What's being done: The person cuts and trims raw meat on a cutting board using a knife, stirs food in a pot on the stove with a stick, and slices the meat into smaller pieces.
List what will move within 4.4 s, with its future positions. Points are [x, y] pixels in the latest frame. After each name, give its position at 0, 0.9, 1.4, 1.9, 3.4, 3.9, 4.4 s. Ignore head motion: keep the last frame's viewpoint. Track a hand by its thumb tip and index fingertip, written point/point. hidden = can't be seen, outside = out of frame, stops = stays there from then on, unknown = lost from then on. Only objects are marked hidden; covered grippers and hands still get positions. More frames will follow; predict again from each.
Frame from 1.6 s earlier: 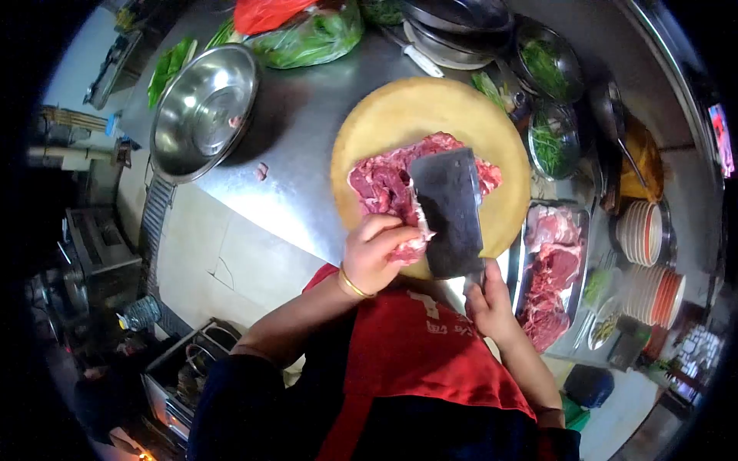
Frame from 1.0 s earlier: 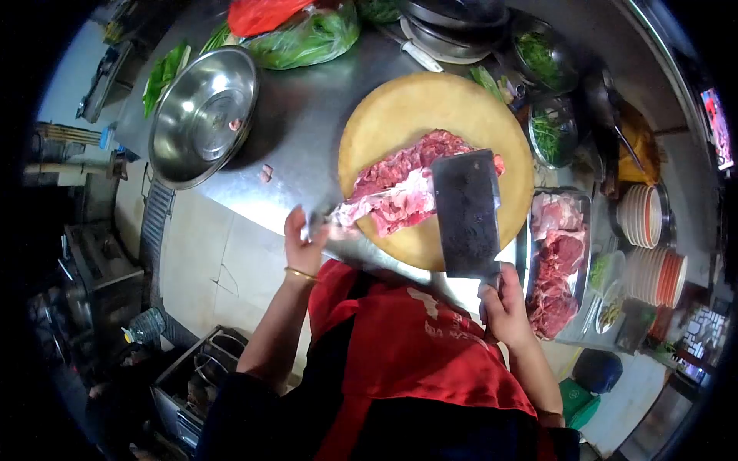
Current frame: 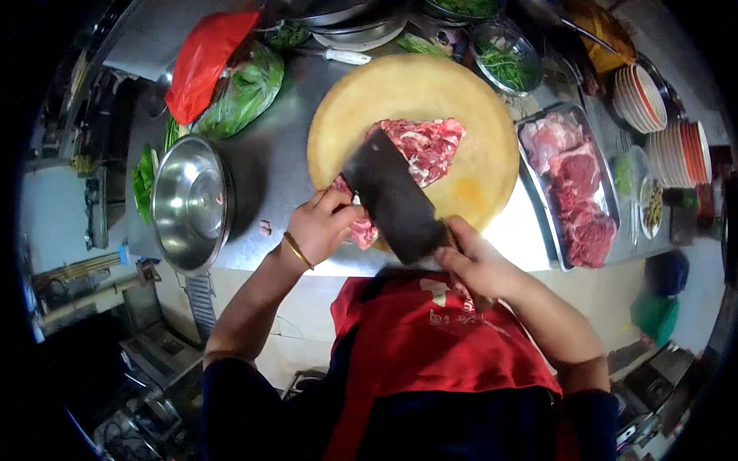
cleaver with wooden handle: [395, 199] [361, 202] [428, 218] [496, 218] [396, 116] [400, 132] [401, 142]
large slab of raw meat: [409, 159] [396, 170] [362, 191] [394, 174] [388, 161] stops
fatty strip of meat trimming: hidden [378, 259] [236, 271] [205, 192] stops
left hand: [348, 226]/[359, 213] [358, 254]/[353, 246] [156, 269]/[152, 270] [374, 244]/[360, 190] [375, 117]/[380, 105] [377, 117]/[383, 117] [375, 118]/[385, 115]
right hand: [439, 253]/[436, 235] [417, 241]/[407, 222] [491, 272]/[479, 242] [532, 283]/[531, 262] [436, 159]/[436, 141] [429, 182]/[432, 161] [426, 182]/[431, 163]

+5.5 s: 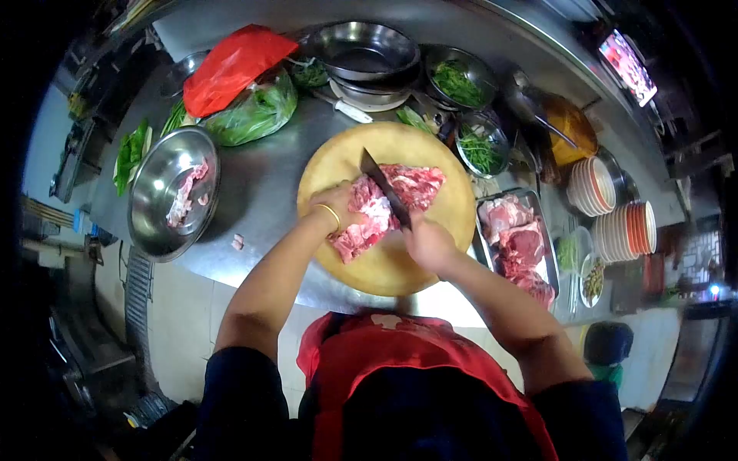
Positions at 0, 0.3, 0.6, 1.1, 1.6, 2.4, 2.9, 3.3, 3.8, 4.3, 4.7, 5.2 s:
cleaver with wooden handle: [386, 189] [398, 212] [435, 249] [398, 152] [442, 253] [443, 204] [443, 204] hidden hidden hidden hidden hidden
large slab of raw meat: [366, 219] [362, 220] [343, 240] [340, 245] [329, 246] [350, 208] hidden hidden hidden hidden hidden hidden
left hand: [362, 222]/[346, 193] [358, 224]/[343, 197] [336, 238]/[323, 220] [330, 240]/[322, 228] [304, 244]/[305, 233] [364, 238]/[365, 205] [512, 260]/[531, 252] [588, 409]/[594, 411] [590, 441]/[596, 436] [598, 433]/[599, 428] [601, 446]/[602, 442] [605, 446]/[603, 448]
right hand: [408, 231]/[412, 220] [428, 252]/[434, 240] [462, 293]/[470, 284] [428, 247]/[441, 229] [473, 312]/[477, 294] [422, 269]/[427, 248] [426, 322]/[436, 279] [530, 414]/[541, 383] [556, 433]/[563, 419] outside outside/[604, 457] outside

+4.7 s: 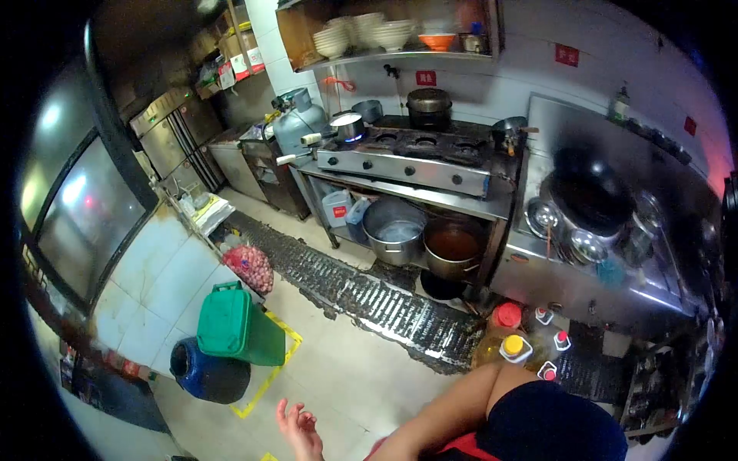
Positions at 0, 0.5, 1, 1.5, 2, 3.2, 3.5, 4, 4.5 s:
wooden stirring stick: [549, 241] [549, 241] [549, 248] [456, 168] [369, 111] [348, 121] [358, 110] [350, 117] [348, 118]
left hand: [292, 408]/[283, 400] [260, 289]/[266, 291] [325, 182]/[326, 182] [327, 175]/[332, 177] [325, 172]/[334, 174] [314, 135]/[326, 143] stops
right hand: [321, 450]/[305, 442] [474, 246]/[476, 248] [541, 251]/[546, 255] [469, 182]/[481, 172] [361, 107]/[360, 107] [345, 117]/[344, 116] [349, 104]/[350, 105] [343, 111]/[343, 111] [342, 110]/[342, 111]

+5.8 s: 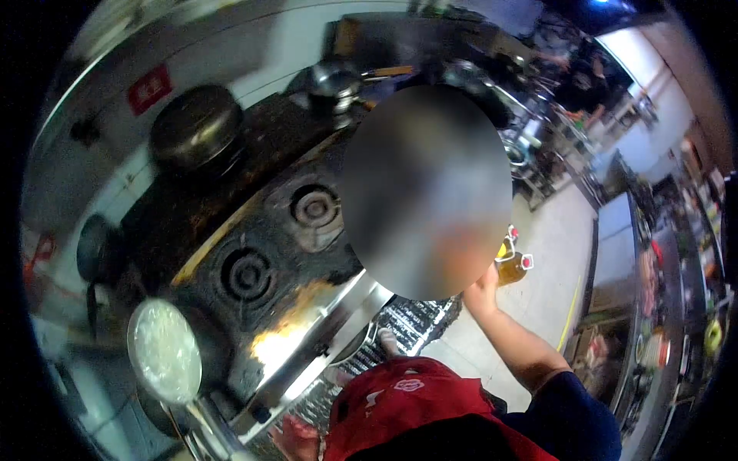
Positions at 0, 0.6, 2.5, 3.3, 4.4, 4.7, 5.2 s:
left hand: [263, 423]/[285, 416] [328, 411]/[344, 405] [486, 338]/[488, 344] [589, 292]/[591, 294] [631, 243]/[633, 245] [645, 247]/[645, 248] [647, 259]/[647, 259]
right hand: [466, 262]/[467, 253] [481, 184]/[485, 179] [533, 379]/[533, 379] [564, 381]/[560, 391] [653, 277]/[655, 282] [654, 278]/[657, 282] [648, 285]/[650, 288]

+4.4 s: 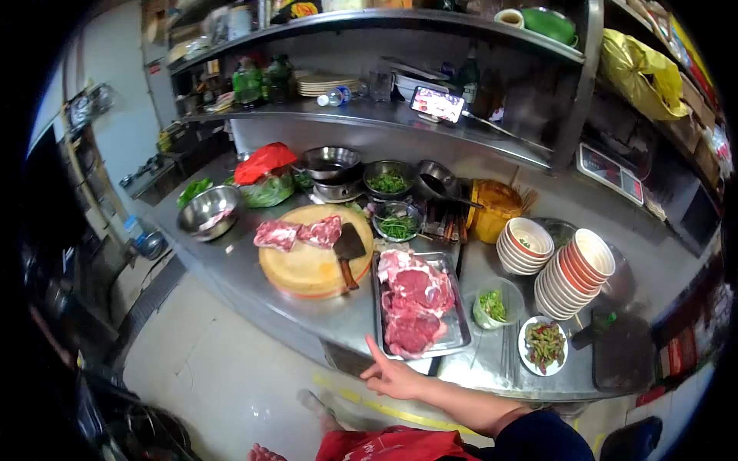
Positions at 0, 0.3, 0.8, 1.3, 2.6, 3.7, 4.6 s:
cleaver with wooden handle: [348, 247] [349, 243] [354, 259] [365, 267] [345, 254] [351, 256] [319, 266]
large slab of raw meat: [277, 235] [277, 235] [279, 248] [282, 245] [296, 243] [292, 263] [306, 260]
left hand: [251, 446]/[255, 445] [232, 279]/[236, 279] [266, 236]/[265, 226] [269, 236]/[268, 231] [288, 262]/[288, 256] [287, 242]/[299, 232] [303, 248]/[303, 244]
right hand: [365, 386]/[374, 338] [335, 274]/[345, 253] [344, 270]/[352, 259] [352, 284]/[360, 269] [338, 262]/[345, 254] [341, 268]/[349, 260] [325, 278]/[328, 264]

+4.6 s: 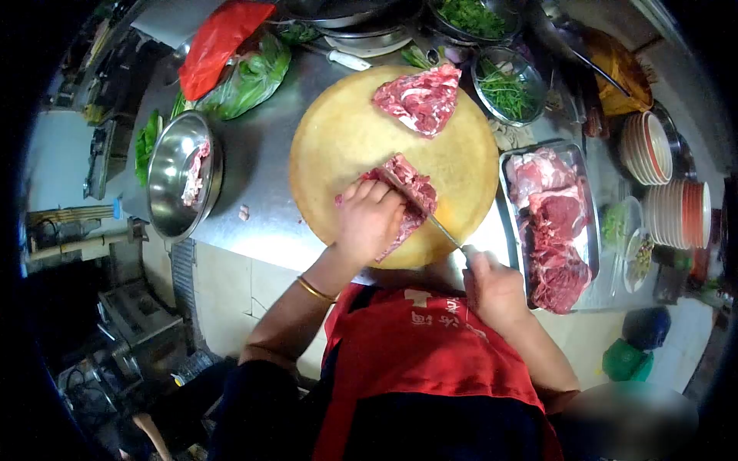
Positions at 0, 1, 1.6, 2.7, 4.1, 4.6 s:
cleaver with wooden handle: [424, 212] [425, 190] [423, 176] [401, 203] [420, 200] [429, 190]
left hand: [398, 209]/[394, 199] [404, 203]/[409, 181] [406, 199]/[411, 180] [393, 216]/[390, 199] [397, 215]/[395, 198] [386, 222]/[389, 200]
right hand: [471, 273]/[471, 246] [463, 264]/[470, 244] [455, 235]/[462, 221] [445, 273]/[452, 258] [445, 255]/[455, 233] [460, 243]/[467, 221]

